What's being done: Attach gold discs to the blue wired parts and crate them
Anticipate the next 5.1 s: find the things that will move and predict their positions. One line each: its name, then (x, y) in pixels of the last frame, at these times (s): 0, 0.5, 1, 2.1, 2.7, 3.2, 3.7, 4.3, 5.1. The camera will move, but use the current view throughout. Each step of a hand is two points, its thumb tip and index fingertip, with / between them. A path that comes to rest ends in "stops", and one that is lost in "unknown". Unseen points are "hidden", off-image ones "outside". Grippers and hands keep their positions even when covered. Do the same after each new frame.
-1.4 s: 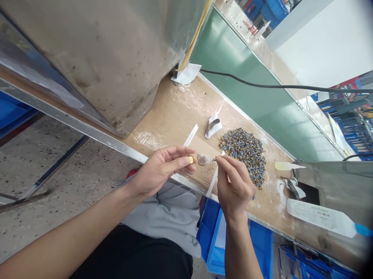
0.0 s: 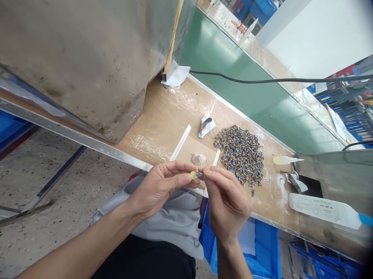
small gold disc: (193, 175) (192, 176) (193, 176) (195, 174) (213, 190) (238, 229) hidden hidden hidden
blue wired part: (200, 175) (198, 177) (197, 178) (195, 178) (214, 197) (239, 232) hidden hidden hidden
left hand: (196, 176)/(198, 169) (197, 177)/(198, 170) (198, 178)/(199, 172) (194, 177)/(198, 169) (208, 191)/(210, 181) (239, 228)/(224, 209) (232, 238)/(219, 223) (229, 231)/(216, 218) (226, 224)/(217, 217)
right hand: (208, 177)/(204, 175) (207, 178)/(202, 176) (206, 185)/(200, 179) (200, 193)/(196, 185) (216, 193)/(217, 190) (248, 239)/(249, 232) (224, 195)/(224, 196) (220, 192)/(221, 192) (262, 222)/(248, 219)

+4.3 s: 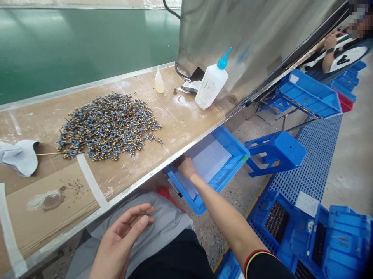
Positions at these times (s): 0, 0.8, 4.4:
left hand: (150, 214)/(149, 207) (137, 217)/(142, 211) unknown
right hand: (169, 162)/(172, 159) (192, 153)/(190, 160) (84, 192)/(78, 195)

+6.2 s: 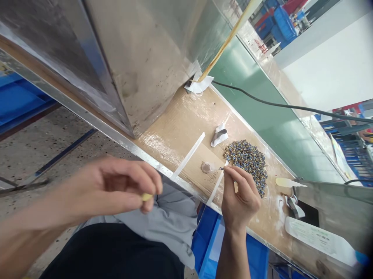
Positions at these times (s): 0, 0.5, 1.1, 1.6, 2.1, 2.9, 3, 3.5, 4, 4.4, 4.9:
small gold disc: (147, 198) (190, 179) (203, 184) (204, 188) (207, 189) (208, 190) (209, 191) (211, 191) (209, 188) (207, 189) (215, 204)
blue wired part: (222, 168) (222, 164) (216, 186) (216, 191) (214, 192) (212, 192) (213, 192) (214, 193) (208, 193) (207, 195) (216, 212)
left hand: (148, 197)/(149, 195) (192, 182)/(194, 175) (205, 187)/(204, 179) (208, 191)/(206, 182) (209, 196)/(206, 184) (211, 198)/(209, 187) (211, 199)/(210, 187) (215, 197)/(217, 189) (208, 191)/(210, 190) (205, 191)/(204, 178) (213, 204)/(214, 192)
right hand: (227, 172)/(224, 169) (229, 168)/(225, 165) (222, 191)/(223, 191) (223, 195)/(224, 195) (219, 194)/(220, 195) (218, 195)/(220, 195) (218, 196)/(221, 196) (217, 199)/(222, 197) (210, 200)/(214, 200) (210, 206)/(218, 201) (219, 207)/(222, 206)

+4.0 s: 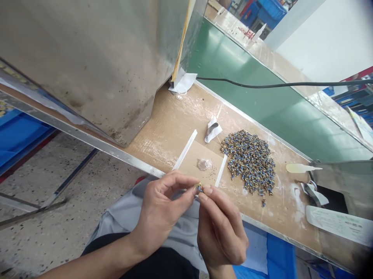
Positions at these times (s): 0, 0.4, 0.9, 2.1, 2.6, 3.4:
small gold disc: (199, 185) (199, 186) (210, 202) hidden hidden hidden
blue wired part: (199, 191) (199, 194) (212, 210) hidden hidden hidden
left hand: (199, 189)/(200, 188) (198, 189)/(196, 176) (208, 202)/(209, 189) (236, 247)/(223, 228) (226, 233)/(216, 220) (231, 234)/(220, 222)
right hand: (204, 198)/(203, 197) (205, 205)/(207, 198) (216, 205)/(217, 203) unknown

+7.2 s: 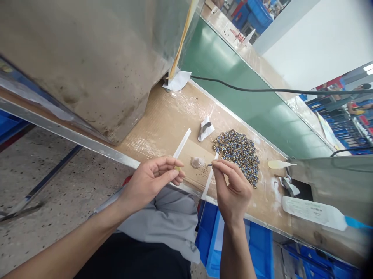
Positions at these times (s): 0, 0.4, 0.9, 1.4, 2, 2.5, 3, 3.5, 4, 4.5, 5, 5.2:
small gold disc: (177, 168) (178, 172) (179, 176) (179, 175) (178, 174) (189, 180) (190, 182) (189, 184) (188, 184) (187, 183) (189, 185) (190, 181)
blue wired part: (210, 165) (205, 162) (204, 163) (206, 160) (208, 157) (197, 181) (195, 183) (194, 184) (192, 185) (189, 187) stops
left hand: (181, 171)/(183, 167) (180, 173)/(184, 174) (182, 179)/(183, 180) (181, 173)/(183, 171) (183, 177)/(186, 170) (195, 186)/(198, 176) (196, 186)/(200, 178) (194, 187)/(199, 178) (189, 187)/(196, 178) (186, 187)/(196, 183) (184, 187)/(195, 186) (185, 185)/(194, 180)
right hand: (218, 168)/(212, 165) (213, 166)/(207, 162) (211, 165)/(204, 162) (213, 161)/(208, 158) (215, 159)/(210, 155) (203, 185)/(202, 182) (201, 186)/(199, 183) (200, 188)/(197, 185) (198, 190)/(196, 186) (194, 197)/(191, 193) (193, 198)/(189, 194) (196, 199)/(197, 192)

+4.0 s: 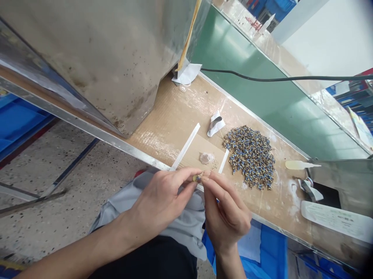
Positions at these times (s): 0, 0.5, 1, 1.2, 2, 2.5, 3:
small gold disc: (195, 178) (195, 177) (196, 179) (198, 175) (207, 190) (225, 203) hidden
blue wired part: (199, 179) (197, 181) (196, 183) (198, 182) (208, 200) (226, 212) (247, 233)
left hand: (197, 182)/(204, 172) (193, 181)/(204, 178) (191, 181)/(202, 181) (192, 179)/(202, 175) (198, 191)/(202, 197) (220, 206)/(221, 212) (240, 229)/(228, 225)
right hand: (206, 185)/(204, 180) (202, 192)/(198, 187) (200, 193)/(196, 187) (203, 194)/(205, 186) (209, 193)/(209, 191) (229, 208)/(229, 207) (251, 230)/(246, 225)

